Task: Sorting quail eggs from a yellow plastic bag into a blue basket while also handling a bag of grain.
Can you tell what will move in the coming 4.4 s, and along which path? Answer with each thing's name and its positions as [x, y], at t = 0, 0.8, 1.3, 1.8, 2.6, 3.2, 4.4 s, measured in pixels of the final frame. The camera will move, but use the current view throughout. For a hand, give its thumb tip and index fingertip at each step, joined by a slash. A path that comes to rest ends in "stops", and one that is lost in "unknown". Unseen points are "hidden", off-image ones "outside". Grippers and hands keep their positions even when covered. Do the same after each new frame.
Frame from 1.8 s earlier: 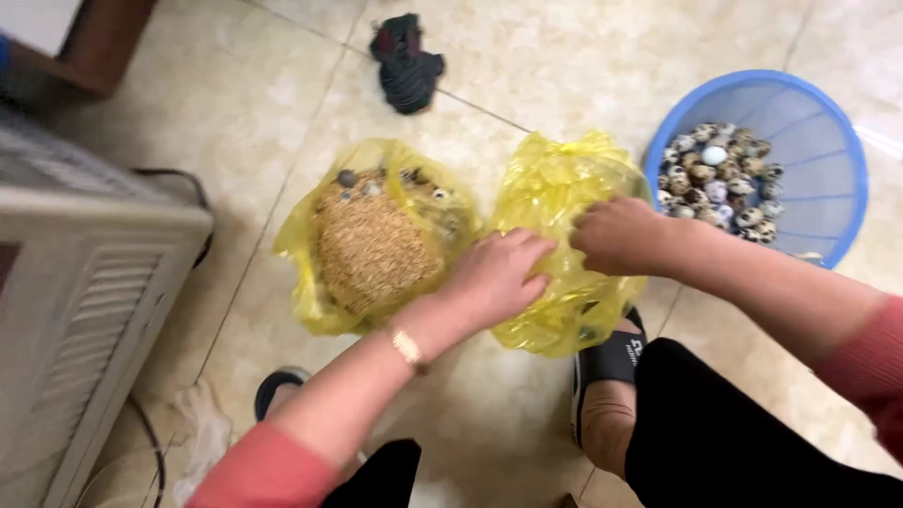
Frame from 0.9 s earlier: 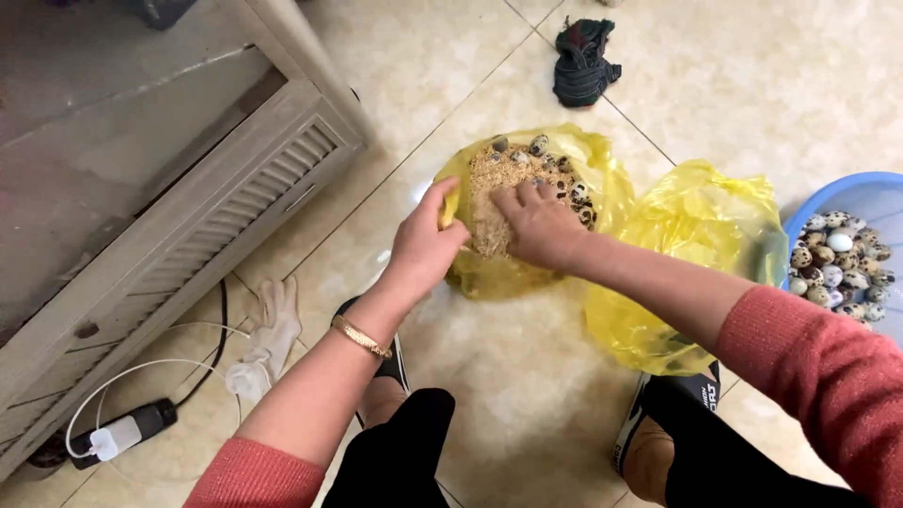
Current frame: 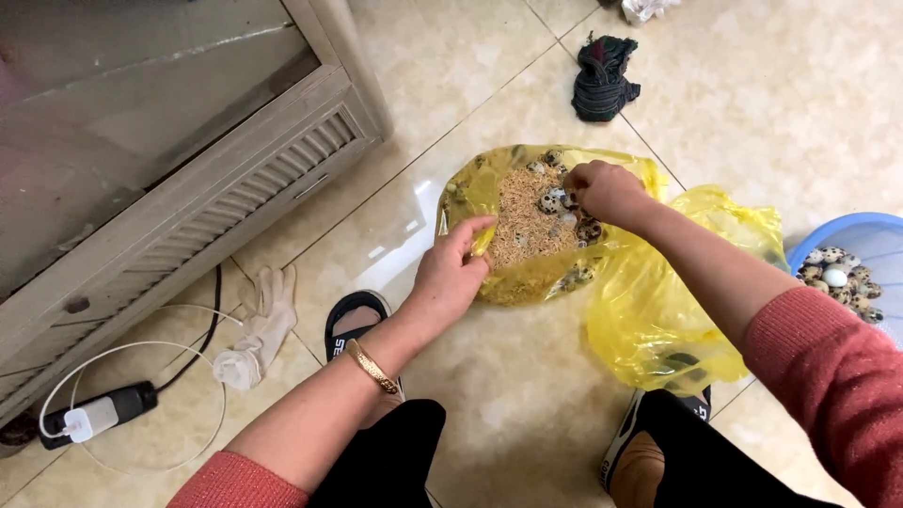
left hand: [477, 262]/[490, 221] [480, 266]/[493, 222] [479, 266]/[493, 222] [478, 266]/[491, 224] [477, 269]/[490, 226] [474, 271]/[487, 229] [542, 162]/[545, 179]
right hand: [577, 196]/[569, 187] [562, 187]/[564, 190] [570, 202]/[576, 194] [551, 193]/[551, 192] [524, 231]/[543, 190] [537, 225]/[538, 198] [552, 216]/[548, 184]

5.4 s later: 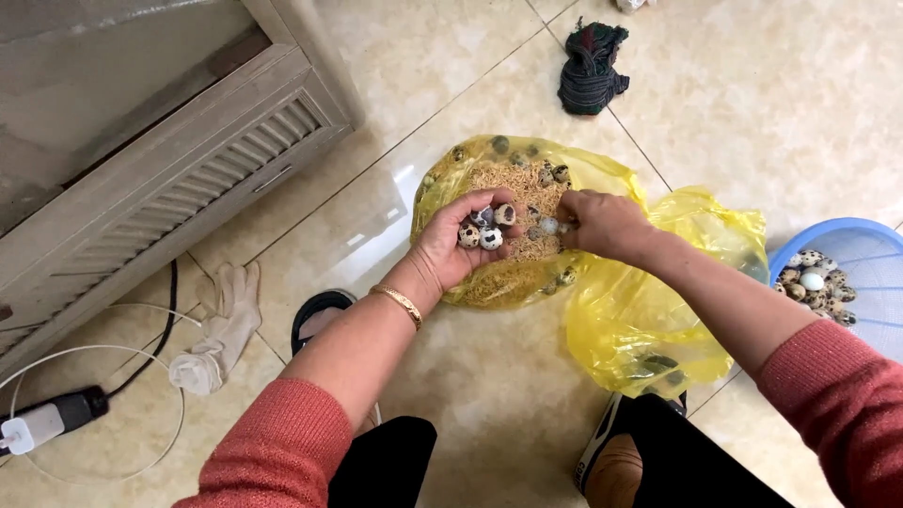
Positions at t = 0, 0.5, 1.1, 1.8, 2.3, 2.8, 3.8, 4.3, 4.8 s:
handful of speckled quail eggs: [485, 227] [524, 237] [645, 263] [610, 291] [628, 295] stops
left hand: [486, 192]/[506, 192] [525, 198]/[550, 190] [652, 221]/[677, 226] [622, 268]/[626, 262] [636, 265]/[624, 263] [616, 304]/[623, 284] [532, 235]/[538, 236] [527, 244]/[536, 238] [525, 241]/[530, 242]
right hand: [564, 240]/[569, 219] [655, 227]/[636, 210] [689, 307]/[678, 292] [638, 310]/[635, 286] [630, 316]/[634, 294] [701, 243]/[693, 224] [548, 231]/[548, 225] [539, 233]/[540, 226] [532, 250]/[540, 230]

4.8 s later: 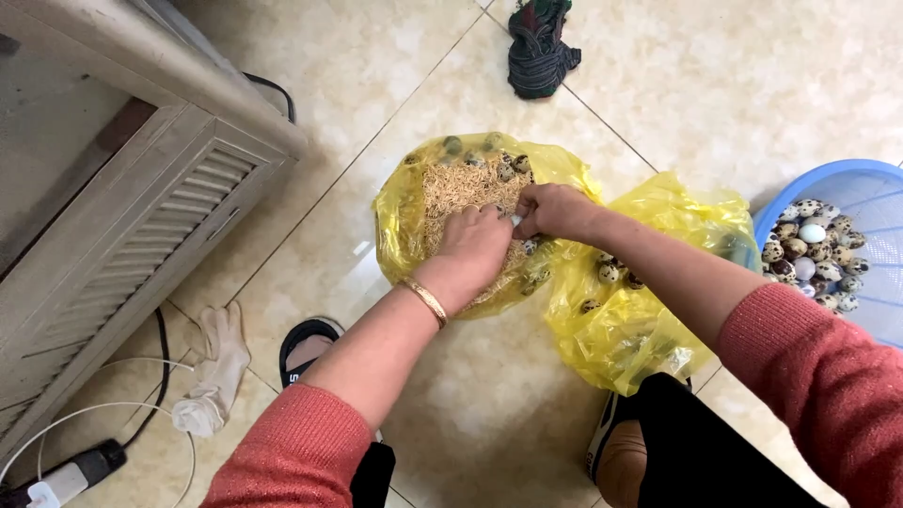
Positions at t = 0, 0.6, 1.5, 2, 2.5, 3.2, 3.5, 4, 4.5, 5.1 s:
pair of speckled quail eggs: hidden [489, 205] [460, 217] [482, 214] [505, 211] [466, 210] [457, 211] [459, 211] [543, 256] [614, 262]
handful of pale and speckled quail eggs: [518, 220] [517, 210] [510, 215] [511, 192] [512, 171] [517, 189] [519, 188] [508, 201] [628, 262] [644, 238]
left hand: [494, 241]/[503, 239] [490, 203]/[499, 197] [468, 201]/[481, 179] [499, 220]/[507, 226] [512, 231]/[504, 219] [479, 199]/[483, 188] [469, 188]/[469, 186] [468, 181]/[461, 189] [574, 227]/[579, 222] [621, 275]/[618, 266]
right hand: [512, 243]/[520, 220] [511, 224]/[517, 207] [523, 215]/[510, 214] [543, 208]/[543, 206] [515, 186]/[517, 176] [512, 203]/[523, 183] [506, 208]/[513, 186] [496, 223]/[486, 200] [625, 281]/[616, 265] [624, 247]/[637, 235]

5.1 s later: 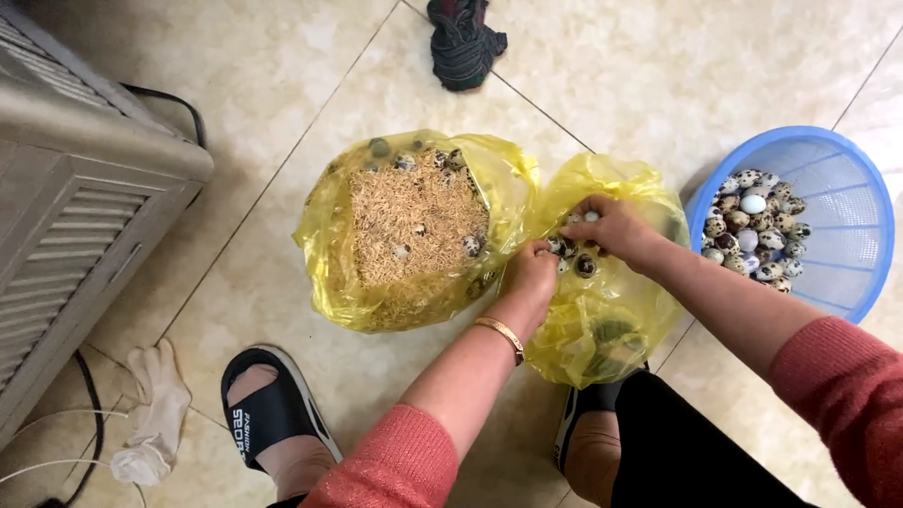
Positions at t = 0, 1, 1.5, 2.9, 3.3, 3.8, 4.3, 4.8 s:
yellow plastic bag: [600, 271] [602, 278] [571, 285] stops
pair of speckled quail eggs: [555, 248] [549, 251] [536, 255] hidden hidden hidden hidden hidden
handful of pale and speckled quail eggs: [583, 220] [577, 231] [551, 233] hidden hidden hidden hidden hidden
handful of speckled quail eggs: hidden hidden hidden [420, 145] [424, 146] [431, 155] [437, 163] [432, 165]
left hand: [561, 262]/[560, 252] [556, 272]/[544, 244] [500, 285]/[516, 255] [390, 163]/[400, 148] [403, 171]/[399, 150] [397, 146]/[399, 145] [390, 155]/[396, 157] [379, 139]/[386, 140]
right hand: [564, 232]/[577, 217] [581, 232]/[588, 233] [572, 237]/[566, 231] [433, 143]/[418, 130] [428, 155]/[420, 141] [450, 154]/[445, 157] [446, 169]/[441, 159] [446, 177]/[429, 164]

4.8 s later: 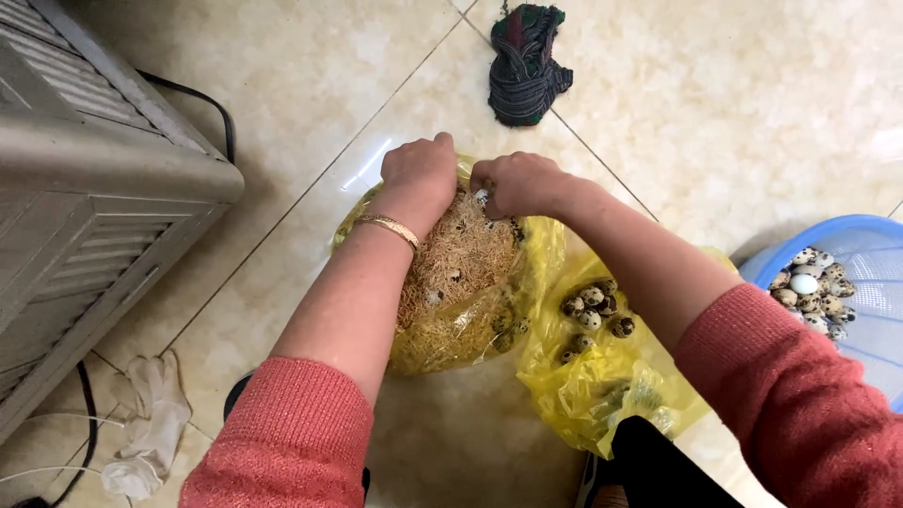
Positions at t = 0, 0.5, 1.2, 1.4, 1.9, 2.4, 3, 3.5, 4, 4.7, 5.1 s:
yellow plastic bag: [618, 350] [618, 350] [618, 350] [618, 350] [618, 350] [618, 350] [618, 350] [618, 350] [633, 330] [624, 361] [624, 361]
pair of pale bluish quail eggs: hidden hidden [439, 193] [440, 216] [446, 253] [518, 274] [585, 319] [581, 326] [605, 307] hidden hidden
handful of speckled quail eggs: [484, 195] [492, 208] [501, 198] [498, 218] [504, 257] [604, 306] [665, 339] [642, 326] [638, 305] hidden hidden
left hand: [434, 163]/[439, 162] [445, 170]/[439, 160] [452, 172]/[465, 172] [446, 188]/[469, 187] [432, 196]/[474, 213] [531, 254]/[543, 231] [578, 339]/[577, 323] [584, 348]/[562, 317] [578, 320]/[599, 261] [575, 362]/[578, 336] [578, 366]/[581, 343]
right hand: [499, 209]/[481, 191] [504, 226]/[489, 202] [506, 216]/[493, 183] [500, 229]/[483, 192] [518, 239]/[473, 222] [600, 310]/[571, 277] [646, 330]/[648, 312] [632, 335]/[641, 322] [669, 273]/[659, 257] [546, 216]/[524, 204] [525, 217]/[496, 194]

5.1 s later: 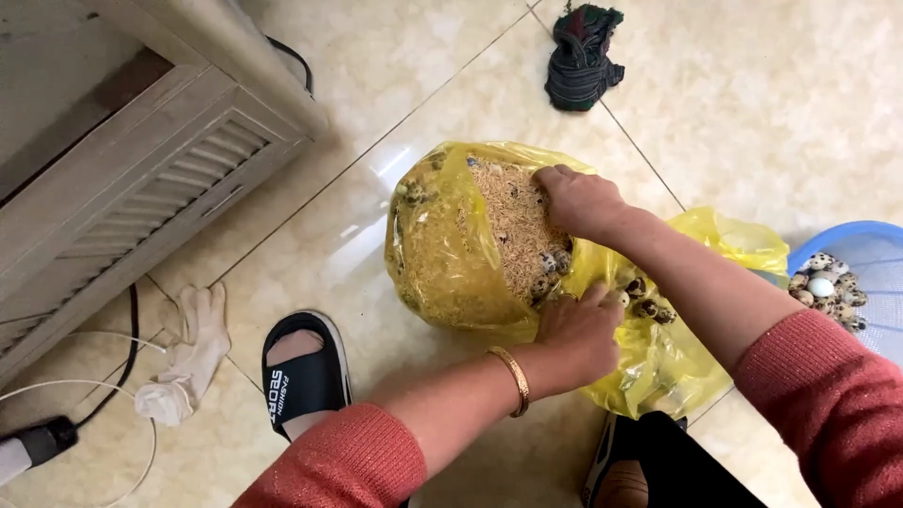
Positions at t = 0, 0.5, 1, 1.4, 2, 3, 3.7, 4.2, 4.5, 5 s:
handful of brown-spotted quail eggs: hidden hidden hidden hidden hidden [544, 202] [535, 198] [598, 220] [598, 219] [611, 224]
pair of speckled quail eggs: hidden hidden hidden hidden [570, 239] [557, 266] hidden hidden hidden [549, 246]
left hand: [608, 338]/[610, 320] [612, 331]/[616, 322] [597, 291]/[597, 308] [556, 263]/[558, 263] [553, 262]/[555, 270] [544, 280]/[557, 276] [494, 215]/[510, 222] [552, 267]/[555, 285] [559, 263]/[564, 276] [563, 220]/[563, 241]
right hand: [568, 201]/[540, 179] [570, 203]/[558, 192] [576, 218]/[571, 205] [573, 228]/[572, 208] [578, 205]/[573, 211] [554, 212]/[549, 196] [539, 207]/[546, 193] [600, 205]/[566, 195] [603, 189]/[570, 194] [617, 186]/[588, 200]

